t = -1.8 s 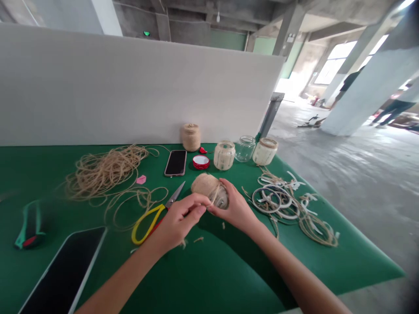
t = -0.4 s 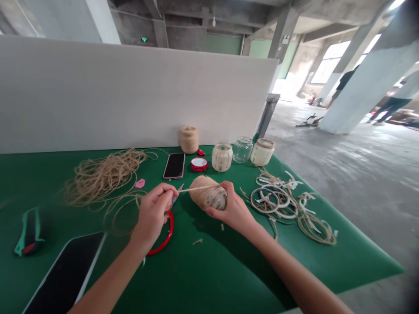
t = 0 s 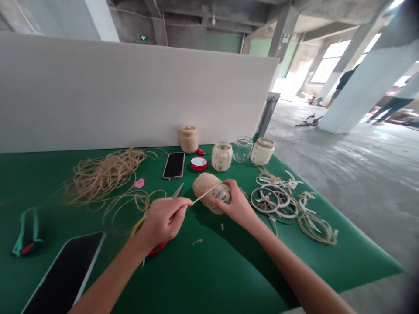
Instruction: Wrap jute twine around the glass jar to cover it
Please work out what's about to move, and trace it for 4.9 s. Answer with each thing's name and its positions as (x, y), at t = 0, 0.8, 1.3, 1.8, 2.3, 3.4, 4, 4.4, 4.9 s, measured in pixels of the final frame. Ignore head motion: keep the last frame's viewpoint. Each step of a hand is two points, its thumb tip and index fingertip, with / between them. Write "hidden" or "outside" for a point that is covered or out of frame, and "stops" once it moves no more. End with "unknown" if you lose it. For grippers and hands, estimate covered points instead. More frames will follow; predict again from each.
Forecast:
length of jute twine: (198, 200) (208, 197) (211, 199) (209, 194) (206, 194) (208, 193) (210, 193) (208, 196) (205, 201)
left hand: (184, 208)/(191, 206) (189, 215)/(206, 201) (199, 215)/(211, 201) (197, 210)/(210, 193) (198, 210)/(211, 192) (195, 212)/(209, 193) (198, 211)/(211, 192) (200, 210)/(211, 196) (202, 206)/(206, 201)
right hand: (215, 200)/(223, 184) (222, 190)/(227, 183) (214, 209)/(223, 179) (216, 198)/(224, 189) (208, 216)/(216, 190) (215, 200)/(220, 189) (212, 213)/(217, 192) (212, 205)/(222, 191) (213, 203)/(223, 190)

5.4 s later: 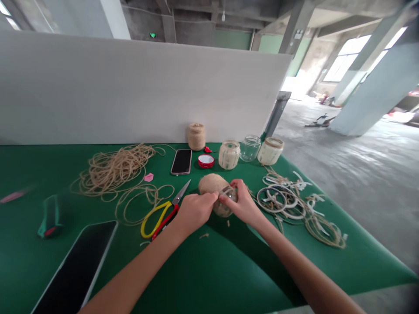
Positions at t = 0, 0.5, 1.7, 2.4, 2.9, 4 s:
length of jute twine: (217, 194) (211, 194) (154, 193) stops
red and yellow scissors: (168, 209) (168, 209) (169, 208) (183, 203) (191, 206) (192, 205)
left hand: (214, 199)/(218, 196) (207, 200)/(210, 190) (169, 213)/(165, 216) (186, 208)/(184, 201) (182, 213)/(186, 201) (186, 214)/(187, 202)
right hand: (223, 196)/(230, 187) (218, 214)/(217, 186) (222, 200)/(223, 182) stops

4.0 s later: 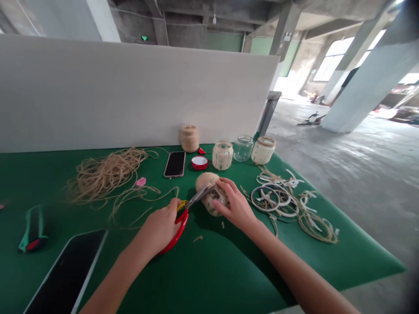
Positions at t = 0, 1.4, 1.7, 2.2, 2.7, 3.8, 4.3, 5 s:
red and yellow scissors: (183, 208) (178, 201) (158, 205) (153, 210) stops
left hand: (178, 218)/(180, 206) (179, 209)/(178, 201) (156, 208)/(151, 210) (212, 202)/(219, 198) (187, 184)/(188, 172) (173, 197)/(185, 188) (177, 204)/(191, 195) (178, 204)/(189, 198)
right hand: (215, 202)/(215, 183) (215, 202)/(216, 183) (211, 205)/(213, 184) (213, 206)/(212, 184) (208, 211)/(210, 186) (214, 203)/(214, 183) (246, 185)/(250, 187) (260, 193)/(259, 197)

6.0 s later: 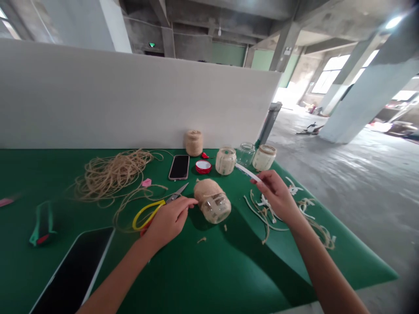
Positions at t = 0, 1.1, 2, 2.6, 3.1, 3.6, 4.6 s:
thin white tape roll: (249, 174) (210, 227) (220, 220) (218, 221) (217, 220) (215, 224) (221, 218)
left hand: (187, 208)/(198, 202) (185, 229)/(194, 210) (198, 235)/(201, 230) (199, 235)/(200, 236) (174, 209)/(172, 191) (135, 225)/(127, 206) (204, 233)/(207, 225)
right hand: (259, 183)/(258, 181) (213, 261)/(214, 252) (207, 245)/(208, 238) (208, 245)/(208, 237) (206, 241)/(207, 233) (203, 245)/(205, 237) (211, 236)/(211, 230)

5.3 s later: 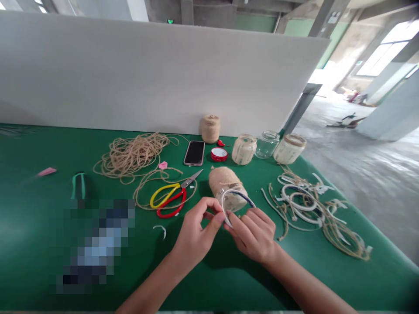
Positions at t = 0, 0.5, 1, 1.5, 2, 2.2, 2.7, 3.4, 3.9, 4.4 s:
thin white tape roll: (239, 211) (240, 206) (238, 207) (240, 206) (241, 207) (241, 206) (240, 206) (240, 206) (240, 206) (242, 203)
left hand: (223, 214)/(222, 215) (223, 216)/(221, 204) (222, 217)/(223, 220) (222, 218)/(222, 210) (223, 219)/(223, 217) (222, 219)/(221, 207) (222, 219)/(222, 218) (221, 218)/(222, 208) (217, 216)/(219, 202) (217, 224)/(223, 226)
right hand: (227, 224)/(226, 214) (228, 221)/(227, 210) (226, 221)/(224, 211) (227, 221)/(225, 210) (227, 222)/(226, 212) (227, 222)/(227, 213) (227, 222)/(225, 212) (226, 222)/(225, 211) (225, 223)/(224, 211) (238, 227)/(230, 223)

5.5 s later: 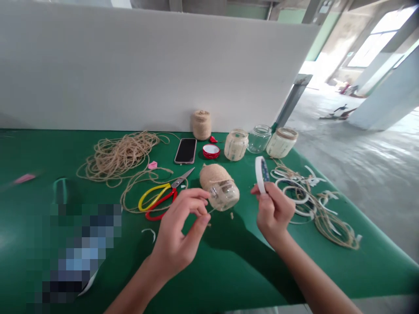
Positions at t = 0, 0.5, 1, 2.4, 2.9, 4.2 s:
thin white tape roll: (261, 176) (247, 179) stops
short white tape strip: (211, 212) (212, 189) (212, 187) (213, 188) (213, 189) (216, 186)
left hand: (204, 216)/(206, 218) (208, 190)/(208, 194) (209, 189)/(208, 191) (210, 188)/(207, 198) (211, 188)/(208, 198) (202, 203)/(219, 187)
right hand: (261, 195)/(251, 197) (245, 182)/(242, 180) (222, 202)/(218, 180) (223, 202)/(216, 184) stops

